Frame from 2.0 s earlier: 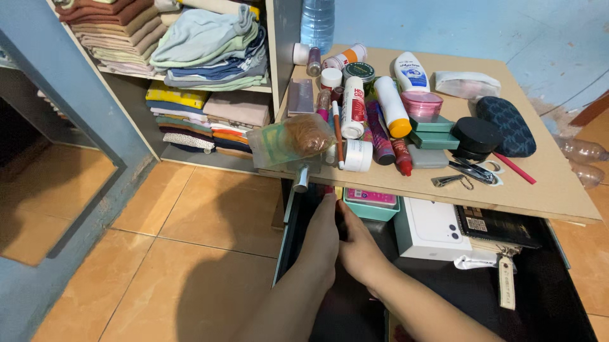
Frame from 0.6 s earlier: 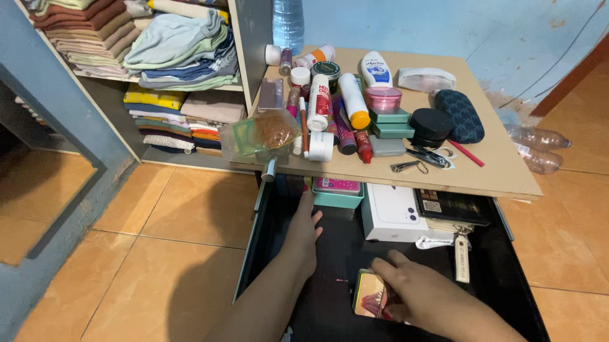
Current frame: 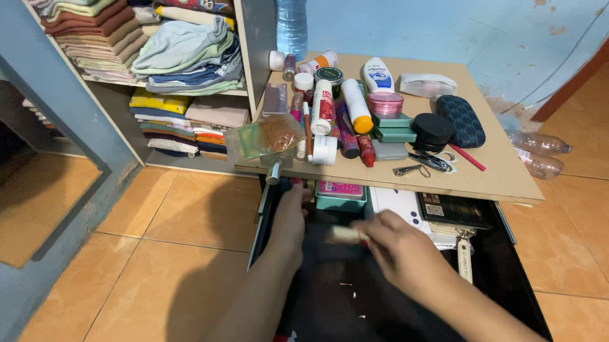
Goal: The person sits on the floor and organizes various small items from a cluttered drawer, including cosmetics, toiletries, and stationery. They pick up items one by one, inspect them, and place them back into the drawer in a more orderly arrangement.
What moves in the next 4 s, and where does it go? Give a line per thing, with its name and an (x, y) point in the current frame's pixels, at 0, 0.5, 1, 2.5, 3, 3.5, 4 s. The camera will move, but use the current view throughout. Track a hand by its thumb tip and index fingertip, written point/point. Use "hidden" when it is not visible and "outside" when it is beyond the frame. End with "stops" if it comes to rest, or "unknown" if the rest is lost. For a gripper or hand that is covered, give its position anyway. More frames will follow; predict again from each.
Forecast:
small printed cardboard box: (346, 235) (331, 203) (330, 204) (339, 212) stops
small white cream jar: (324, 149) (324, 149) (324, 149) (324, 149) (321, 150) (359, 160) (340, 163)
left hand: (295, 184)/(310, 189) (312, 193)/(316, 195) (317, 195)/(320, 198) (320, 191)/(314, 181) (285, 183)/(290, 173) (289, 182)/(296, 177) (342, 217)/(329, 170)
right hand: (370, 245)/(357, 229) (348, 208)/(345, 195) (347, 207)/(348, 196) (394, 174)/(397, 170) (323, 170)/(323, 128) (354, 174)/(366, 140) (343, 178)/(353, 147)

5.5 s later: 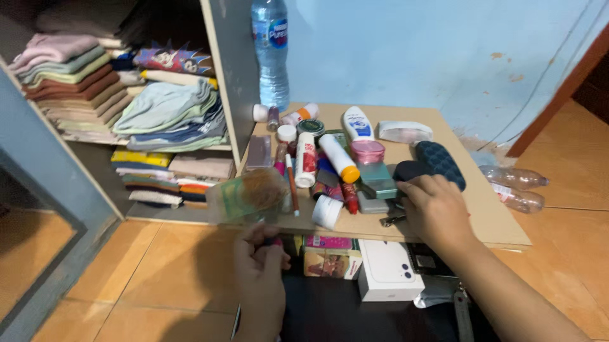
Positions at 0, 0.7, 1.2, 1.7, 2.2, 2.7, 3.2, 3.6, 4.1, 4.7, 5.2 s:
teal square compact case: (378, 180) (284, 297) (278, 281) (276, 273) (275, 273) (282, 286) (294, 320) (311, 326) hidden hidden (302, 339)
pink rounded compact case: (367, 151) (367, 151) (367, 151) (367, 151) (367, 151) (367, 151) (367, 151) (367, 151) (366, 154) (371, 154) (339, 254)
left hand: (277, 247)/(264, 225) (225, 239)/(216, 229) (231, 239)/(228, 231) (235, 238)/(230, 229) (234, 238)/(230, 229) (259, 239)/(254, 229) (293, 252)/(296, 241) (303, 258)/(305, 250) (323, 282)/(319, 279) (301, 261)/(300, 257) (221, 245)/(219, 238)
right hand: (405, 199)/(399, 186) (302, 315)/(297, 300) (290, 304)/(286, 290) (282, 300)/(280, 287) (300, 289)/(296, 274) (298, 319)/(281, 278) outside/(302, 328) (335, 334)/(326, 322) (367, 167)/(382, 144) (363, 156)/(383, 147) (357, 278)/(360, 250)

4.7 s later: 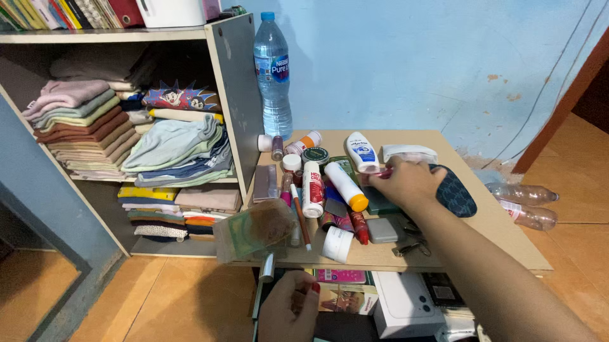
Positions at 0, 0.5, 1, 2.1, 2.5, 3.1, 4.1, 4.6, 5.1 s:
small printed cardboard box: (346, 298) (346, 298) (346, 298) (346, 298) (346, 298) (324, 298) (316, 309) (309, 322) (309, 322)
pink rounded compact case: (378, 177) (351, 285) (292, 326) (286, 315) (287, 307) stops
left hand: (312, 291)/(311, 287) (231, 278)/(229, 270) (237, 271)/(235, 266) (240, 270)/(238, 265) stops
right hand: (369, 180)/(389, 169) (372, 310)/(373, 280) outside/(309, 324) outside/(298, 309) (300, 331)/(300, 305) (325, 320)/(320, 301) (356, 306)/(347, 295) (347, 325)/(340, 310) (309, 325)/(296, 303)

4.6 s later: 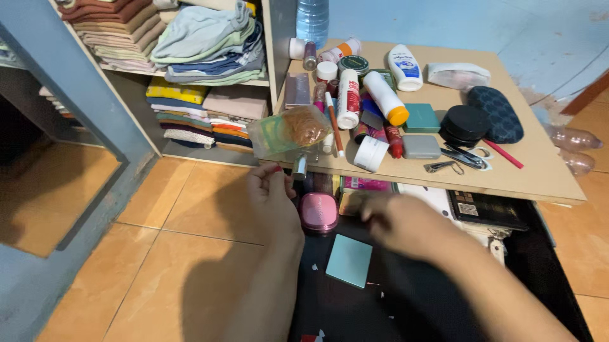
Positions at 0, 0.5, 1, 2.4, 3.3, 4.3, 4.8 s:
teal square compact case: (349, 260) (349, 260) (349, 260) (340, 250) (316, 201) (331, 200) (331, 200)
left hand: (278, 171)/(276, 167) (278, 170)/(276, 167) (277, 169)/(276, 167) (278, 171)/(278, 167) (278, 173)/(279, 170) (333, 189)/(323, 170) (319, 195)/(311, 174)
right hand: (376, 231)/(370, 218) (337, 228)/(326, 208) (328, 232)/(324, 216) (344, 280)/(339, 236) (321, 229)/(316, 201) (439, 146)/(442, 123) (431, 143)/(409, 104)

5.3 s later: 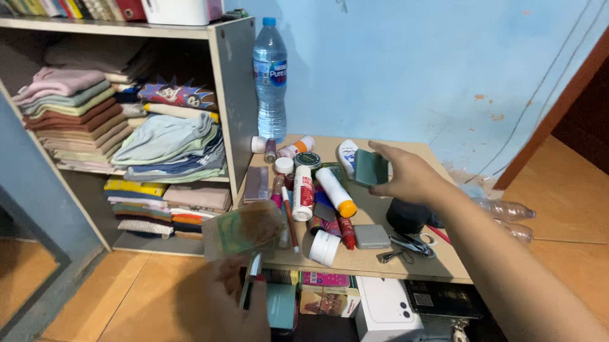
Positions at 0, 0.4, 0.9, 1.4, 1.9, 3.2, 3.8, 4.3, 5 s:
teal square compact case: (370, 168) (283, 318) (268, 312) (266, 303) (274, 305) stops
clear plastic packet with green and brown contents: (244, 230) (244, 230) (244, 230) (244, 230) (244, 230) (244, 230) (260, 227) (273, 195) (367, 187)
left hand: (258, 278)/(230, 257) (225, 281)/(202, 265) (231, 280)/(214, 264) (234, 281)/(218, 264) (264, 284)/(253, 265) (254, 282)/(220, 260) (296, 298)/(258, 248) (284, 294)/(249, 251) (229, 219)/(228, 214)
right hand: (373, 194)/(370, 144) outside/(280, 299) outside/(268, 304) (274, 335)/(270, 294) (380, 244)/(378, 227) (379, 247)/(384, 230) (308, 262)/(295, 229) (291, 200)/(291, 191) (379, 193)/(389, 180)

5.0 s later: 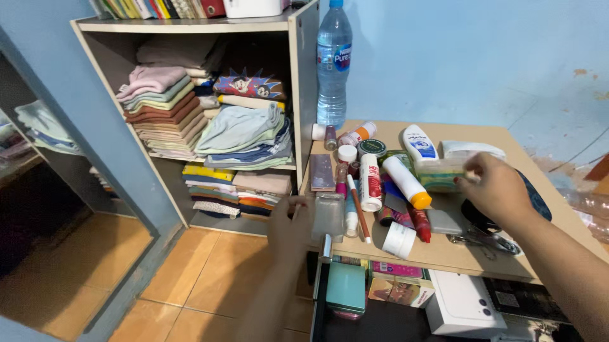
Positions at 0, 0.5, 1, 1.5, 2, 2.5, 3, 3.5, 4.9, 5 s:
clear eyeshadow palette: (322, 172) (322, 172) (315, 173) (305, 206) (306, 251) (355, 291) (359, 286) stops
left hand: (305, 205)/(303, 199) (317, 199)/(315, 185) (317, 201)/(307, 195) (313, 217)/(299, 193) (313, 269)/(294, 232) (344, 306)/(352, 273) (353, 306)/(352, 283) (364, 315)/(357, 285) (434, 330)/(427, 308) (436, 329)/(428, 316)
right hand: (457, 181)/(469, 167) (368, 262)/(360, 230) (328, 267)/(319, 231) (329, 261)/(321, 225) (365, 278)/(356, 248) (452, 338)/(443, 308) (490, 294)/(489, 270) (498, 281)/(498, 262) (458, 241)/(451, 214) (460, 239)/(450, 213)

